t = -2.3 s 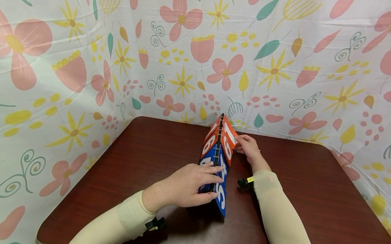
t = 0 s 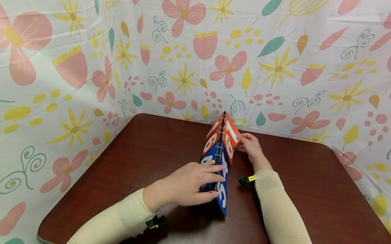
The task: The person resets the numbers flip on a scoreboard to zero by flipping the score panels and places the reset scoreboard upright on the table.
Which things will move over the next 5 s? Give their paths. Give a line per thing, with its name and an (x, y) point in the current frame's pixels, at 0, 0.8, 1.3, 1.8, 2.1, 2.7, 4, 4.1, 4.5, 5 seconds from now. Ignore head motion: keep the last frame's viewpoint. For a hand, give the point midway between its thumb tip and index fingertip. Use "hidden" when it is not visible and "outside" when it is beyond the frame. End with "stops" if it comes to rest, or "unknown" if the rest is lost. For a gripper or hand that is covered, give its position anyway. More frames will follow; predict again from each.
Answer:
orange number 1 score card: (232, 130) (233, 131) (233, 131) (233, 130) (234, 129) (240, 125) (215, 126) stops
right hand: (243, 135) (245, 134) (248, 135) (247, 136) (249, 136) (259, 125) (224, 123) (228, 121) (237, 135) (237, 147)

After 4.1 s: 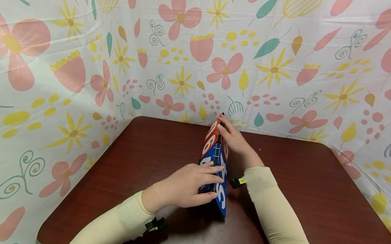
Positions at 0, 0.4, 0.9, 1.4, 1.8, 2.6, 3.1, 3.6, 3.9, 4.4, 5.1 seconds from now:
orange 6/5 score card: (227, 146) (227, 146) (226, 149) (230, 148) (227, 148) (229, 149) (232, 147) (235, 141) (240, 137) (240, 127) (225, 113)
right hand: (225, 122) (235, 136) (235, 148) (241, 145) (241, 144) (238, 150) (242, 144) (248, 138) (253, 129) (256, 114) (226, 124)

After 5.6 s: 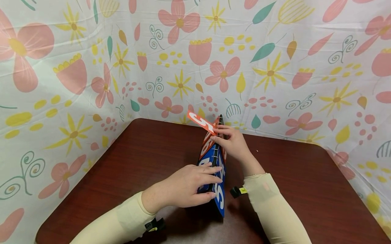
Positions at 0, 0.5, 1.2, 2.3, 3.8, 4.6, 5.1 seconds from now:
orange 6/5 score card: (202, 123) (207, 147) stops
orange 5/4 score card: hidden hidden (223, 148) (233, 144) (197, 127) (200, 125) (202, 121)
right hand: (218, 133) (217, 137) (230, 146) (244, 141) (218, 135) (217, 132) (218, 131)

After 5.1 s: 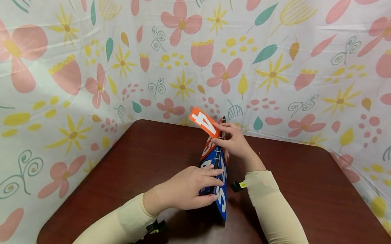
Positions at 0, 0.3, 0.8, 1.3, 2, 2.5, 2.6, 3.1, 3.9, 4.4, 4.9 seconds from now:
orange 5/4 score card: (204, 122) (201, 134) (205, 126) (205, 126) (212, 122) (208, 119) (207, 121) (201, 141) (213, 149) stops
right hand: (220, 132) (217, 136) (222, 133) (221, 135) (227, 139) (226, 136) (225, 136) (221, 143) (239, 140) (236, 153) (242, 155)

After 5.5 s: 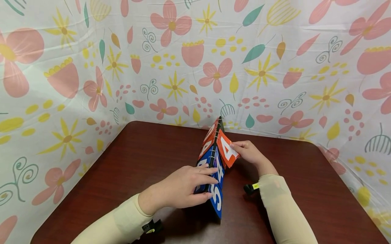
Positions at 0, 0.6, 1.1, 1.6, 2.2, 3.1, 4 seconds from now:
orange 4/3 score card: (227, 149) (234, 142) (235, 128) (219, 118) (206, 120) (197, 133) (198, 127)
right hand: (236, 146) (246, 137) (253, 118) (222, 128) (218, 134) stops

